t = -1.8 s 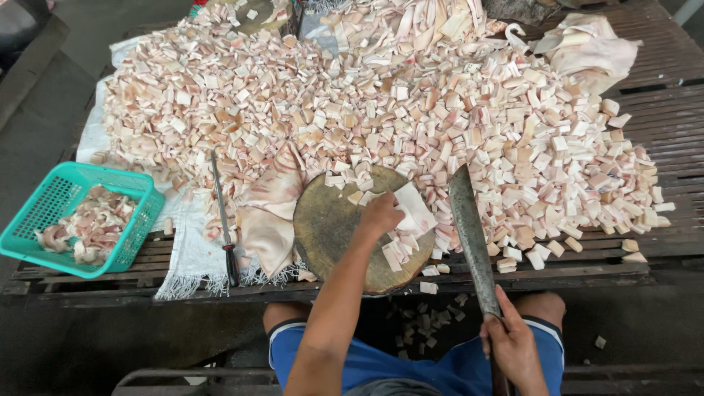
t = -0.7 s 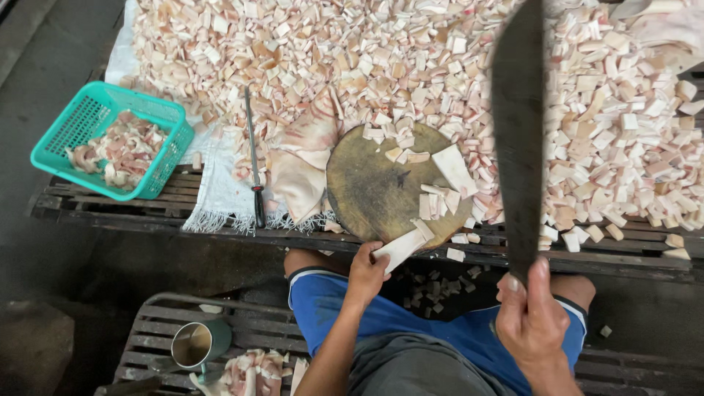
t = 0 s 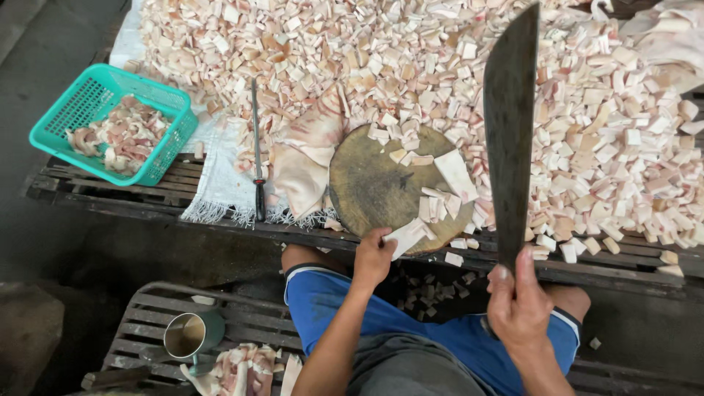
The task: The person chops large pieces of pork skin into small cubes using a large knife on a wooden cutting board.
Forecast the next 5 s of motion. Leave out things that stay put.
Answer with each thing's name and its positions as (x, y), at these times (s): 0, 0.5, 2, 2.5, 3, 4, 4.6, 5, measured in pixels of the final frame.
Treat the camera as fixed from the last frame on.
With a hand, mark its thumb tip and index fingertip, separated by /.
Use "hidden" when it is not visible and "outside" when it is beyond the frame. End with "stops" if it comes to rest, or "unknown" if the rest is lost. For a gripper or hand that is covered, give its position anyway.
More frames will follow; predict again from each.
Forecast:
large knife: (510, 171) (456, 220) (505, 181) (439, 220) (412, 236) (519, 234) (445, 238) (455, 225)
wide white pork skin strip: (456, 176) (456, 176) (456, 176) (456, 176) (456, 176) (448, 194) (396, 174) (411, 233)
bunch of pork skin cubes: (438, 206) (438, 206) (438, 206) (438, 206) (438, 206) (438, 206) (450, 204) (455, 182)
left hand: (393, 242)/(387, 232) (394, 243)/(390, 233) (391, 232)/(389, 230) (393, 234)/(392, 231) (396, 248)/(395, 234) (449, 180)/(441, 167) (391, 170)/(392, 157) (397, 236)/(396, 227)
right hand: (501, 274)/(527, 248) (475, 285)/(482, 253) (503, 280)/(525, 251) (467, 291)/(470, 258) (442, 290)/(438, 260) (518, 292)/(535, 265) (486, 302)/(481, 268) (478, 279)/(481, 246)

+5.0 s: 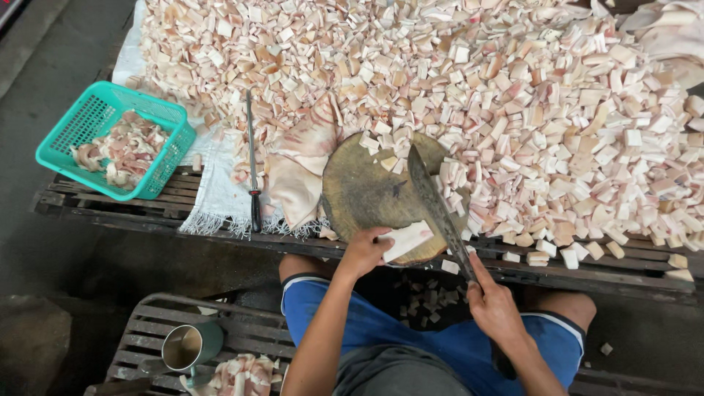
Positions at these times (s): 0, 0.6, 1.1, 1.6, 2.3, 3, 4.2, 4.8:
large knife: (449, 231) (433, 239) (421, 242) (513, 196) (451, 224) (407, 243) (468, 211) (460, 236)
wide white pork skin strip: (405, 240) (398, 245) (399, 246) (399, 243) (400, 242) (389, 246) hidden hidden
left hand: (391, 243)/(390, 234) (385, 245)/(385, 235) (387, 247)/(387, 238) (391, 242)/(387, 231) (393, 240)/(386, 232) (394, 258)/(388, 240) (419, 132)/(406, 108) (306, 153)/(306, 129)
right hand: (473, 286)/(476, 253) (463, 304)/(463, 269) (453, 310)/(450, 275) (491, 293)/(519, 274) (461, 296)/(468, 268) (446, 309)/(439, 272) (475, 263)/(484, 241) (460, 277)/(455, 264)

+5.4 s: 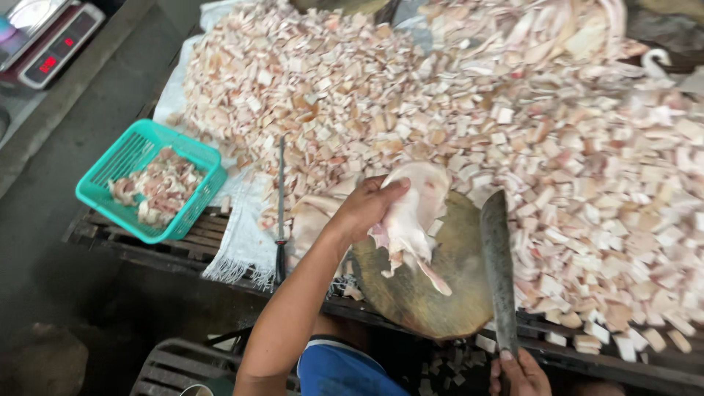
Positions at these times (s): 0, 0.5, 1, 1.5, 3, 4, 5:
large knife: (502, 291) (564, 298) (455, 308) (664, 294) (494, 314) (458, 295) (453, 296)
large pork skin piece with red marks: (411, 215) (478, 273) (469, 267) (466, 278) (473, 287) stops
left hand: (404, 187)/(401, 192) (427, 284)/(418, 264) (396, 276)/(389, 263) (403, 278)/(394, 265) (420, 297)/(418, 295) (402, 286)/(397, 278) (405, 297)/(402, 292)
right hand: (504, 352)/(498, 353) (560, 377)/(555, 377) (488, 362)/(498, 364) (544, 365)/(549, 363) (531, 385)/(545, 388) (498, 372)/(509, 373) (467, 333)/(477, 335)

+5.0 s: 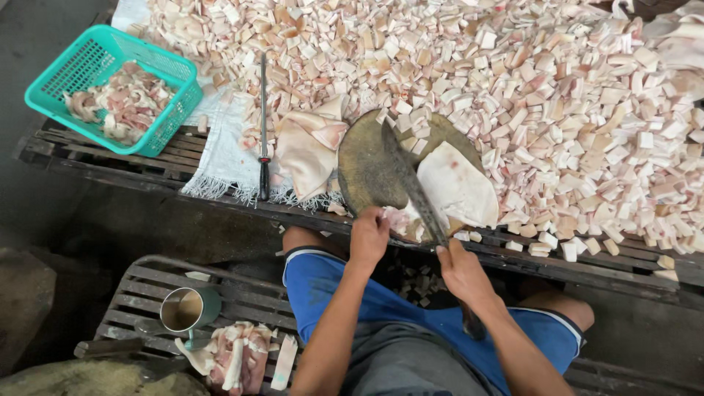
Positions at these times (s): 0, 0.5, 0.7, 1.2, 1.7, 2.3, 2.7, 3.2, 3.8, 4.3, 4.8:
large knife: (429, 215) (432, 244) (445, 241) (471, 189) (441, 242) (429, 222) (487, 156) (418, 232) (442, 213) (418, 244) (473, 223)
pink meaty pork trimming: (401, 220) (392, 220) (406, 235) (387, 208) (380, 212) (397, 213) (393, 206) (398, 225) (397, 221) (390, 224) (410, 222)
left hand: (384, 218)/(381, 213) (382, 209)/(378, 207) (401, 234)/(399, 230) (378, 206)/(374, 204) (381, 206)/(385, 205) (383, 213)/(376, 210) (368, 214)/(365, 215) (394, 227)/(393, 213) (394, 222)/(384, 212) (390, 224)/(384, 221) (405, 230)/(399, 229)
right hand: (440, 244)/(448, 248) (457, 292)/(470, 290) (467, 280)/(479, 283) (488, 267)/(498, 275) (470, 288)/(483, 291) (451, 280)/(461, 284) (492, 256)/(498, 265) (439, 272)/(450, 274) (456, 258)/(465, 264) (447, 290)/(460, 291) (481, 277)/(488, 285)

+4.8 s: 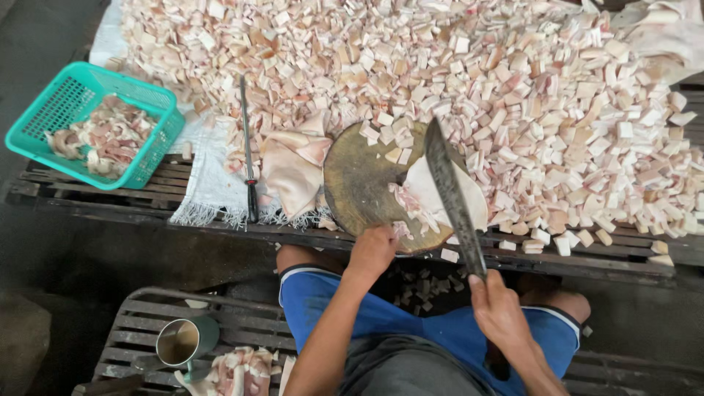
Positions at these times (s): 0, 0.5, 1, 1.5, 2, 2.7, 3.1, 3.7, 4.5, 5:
large knife: (462, 225) (436, 245) (493, 241) (430, 287) (491, 250) (449, 236) (444, 214) (455, 225) (524, 172) (434, 240)
thin pink pork strip: hidden hidden hidden (414, 210) (414, 210) (387, 221) (385, 222) (381, 221) (373, 225) hidden
left hand: (397, 238)/(391, 237) (391, 239)/(388, 238) (394, 201)/(397, 184) (368, 173)/(364, 176) (383, 198)/(377, 175) (376, 237)/(369, 227) (370, 236)/(365, 229) (372, 232)/(366, 226) (373, 239)/(364, 228) (383, 233)/(377, 227)
right hand: (475, 278)/(484, 286) (464, 296)/(475, 301) (495, 284)/(497, 301) (475, 330)/(486, 334) (509, 303)/(514, 311) (474, 295)/(479, 297) (479, 281)/(484, 283) (481, 283)/(490, 286) (496, 274)/(503, 274) (458, 287)/(469, 291)

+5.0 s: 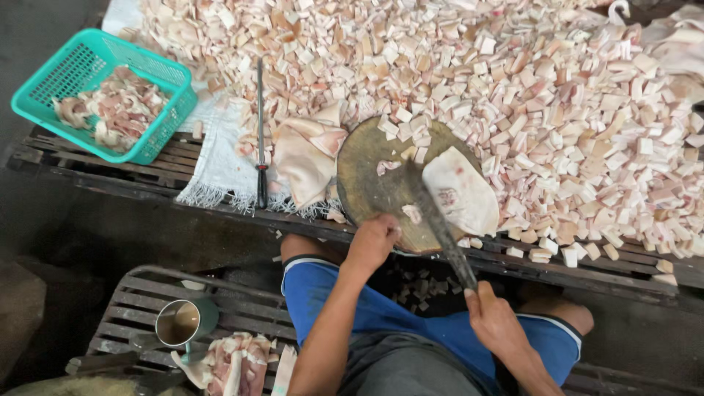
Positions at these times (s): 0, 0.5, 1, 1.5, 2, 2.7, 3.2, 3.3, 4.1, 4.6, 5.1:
large knife: (449, 244) (448, 271) (458, 240) (413, 248) (517, 244) (502, 236) (496, 233) (493, 233) (470, 236) (450, 227) (531, 264)
small pink pork scrap: (387, 167) (393, 168) (385, 214) (373, 220) hidden hidden hidden hidden hidden hidden hidden
handful of chopped pink pork bits: hidden hidden (420, 206) (420, 206) (426, 208) (401, 167) (384, 138) stops
left hand: (398, 232)/(392, 226) (386, 173)/(380, 167) (378, 231)/(375, 223) (373, 230)/(368, 226) (443, 239)/(425, 188) (398, 141)/(394, 120) (441, 217)/(432, 216) (435, 218)/(426, 219) (436, 229)/(424, 232) (435, 222)/(431, 217) (427, 177)/(412, 168)
right hand: (470, 294)/(480, 299) (478, 323)/(488, 322) (477, 293)/(486, 300) (444, 294)/(456, 293) (511, 293)/(506, 304) (498, 284)/(495, 297) (501, 284)/(503, 298) (503, 289)/(509, 297) (496, 289)/(511, 295) (464, 255)/(474, 258) (537, 320)/(534, 335)

